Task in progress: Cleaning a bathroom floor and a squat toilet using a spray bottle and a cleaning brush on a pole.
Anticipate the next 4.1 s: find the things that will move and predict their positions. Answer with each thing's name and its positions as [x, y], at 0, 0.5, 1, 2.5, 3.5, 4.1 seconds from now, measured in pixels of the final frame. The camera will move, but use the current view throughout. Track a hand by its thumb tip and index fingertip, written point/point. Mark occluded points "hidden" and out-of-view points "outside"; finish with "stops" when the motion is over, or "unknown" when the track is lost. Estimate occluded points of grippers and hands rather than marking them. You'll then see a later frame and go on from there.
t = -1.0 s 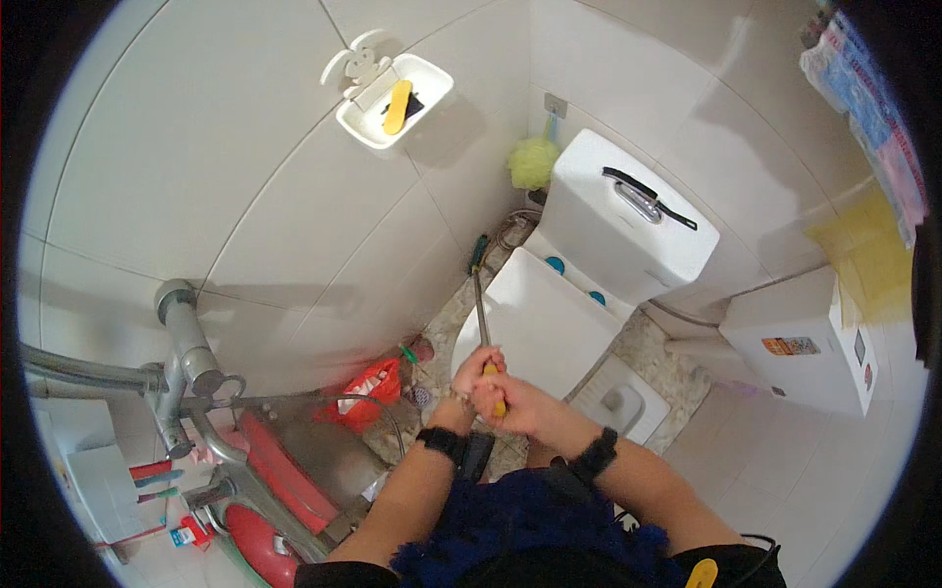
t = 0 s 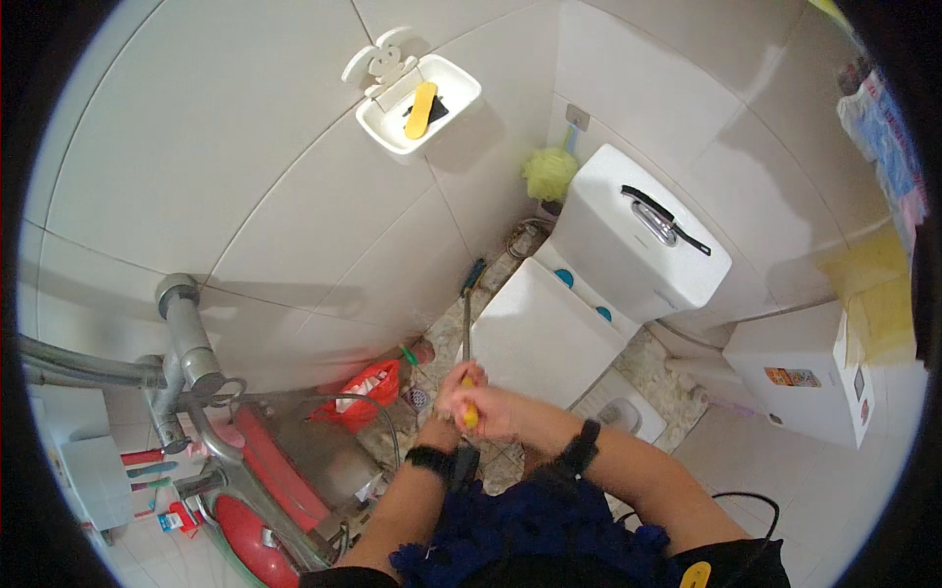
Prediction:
long-handled green floor brush: [467, 338] [483, 344] [465, 377] outside outside outside
left hand: [471, 374]/[476, 372] [498, 372]/[498, 388] [474, 418]/[475, 423] outside [597, 587]/outside [695, 525]/[678, 540]
right hand: [451, 396]/[462, 400] [478, 420]/[487, 425] [449, 466]/[454, 472] outside outside outside

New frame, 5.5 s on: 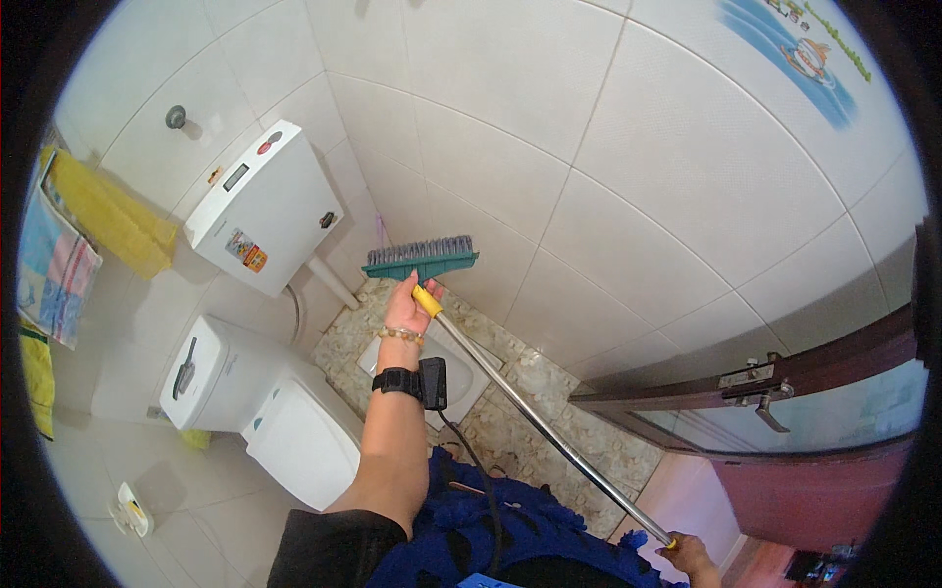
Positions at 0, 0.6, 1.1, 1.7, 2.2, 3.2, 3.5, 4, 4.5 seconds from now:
long-handled green floor brush: [523, 406] [514, 406] [529, 413] [513, 398] [506, 376] [451, 337] [498, 376] [565, 440] [483, 382]
left hand: [413, 271]/[419, 275] [411, 278]/[430, 284] [545, 410]/[552, 424] [523, 419]/[531, 440] [509, 404]/[515, 419] [454, 353]/[469, 372] [507, 404]/[513, 424] [571, 469]/[569, 486] [482, 380]/[486, 403]
right hand: [655, 555]/[667, 543] [647, 582]/[633, 575] [579, 523]/[584, 528] [518, 468]/[521, 468] [499, 437]/[501, 444] [458, 402]/[459, 410] [502, 451]/[500, 458] [551, 514]/[549, 515] [483, 440]/[483, 451]

